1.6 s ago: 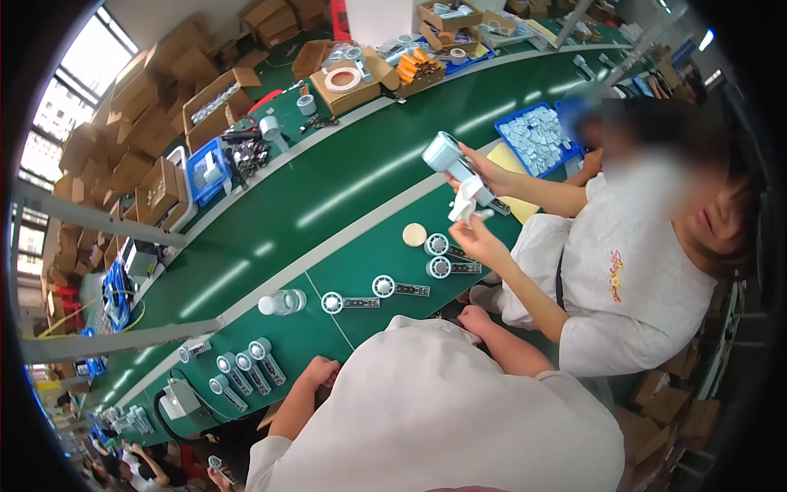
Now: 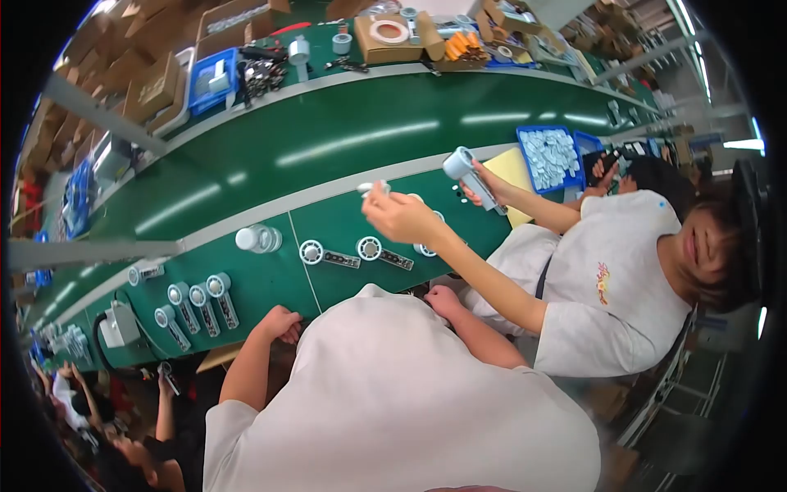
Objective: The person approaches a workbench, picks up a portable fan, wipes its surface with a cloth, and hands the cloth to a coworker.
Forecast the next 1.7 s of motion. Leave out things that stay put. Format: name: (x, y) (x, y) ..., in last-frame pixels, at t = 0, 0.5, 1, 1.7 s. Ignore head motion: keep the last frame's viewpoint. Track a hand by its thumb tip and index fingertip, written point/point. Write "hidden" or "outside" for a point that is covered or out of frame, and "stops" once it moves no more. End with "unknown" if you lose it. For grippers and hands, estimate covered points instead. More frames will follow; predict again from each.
right hand: (425, 296)/(426, 296) (445, 248)/(446, 249) (467, 222)/(467, 221) (423, 291)/(425, 293)

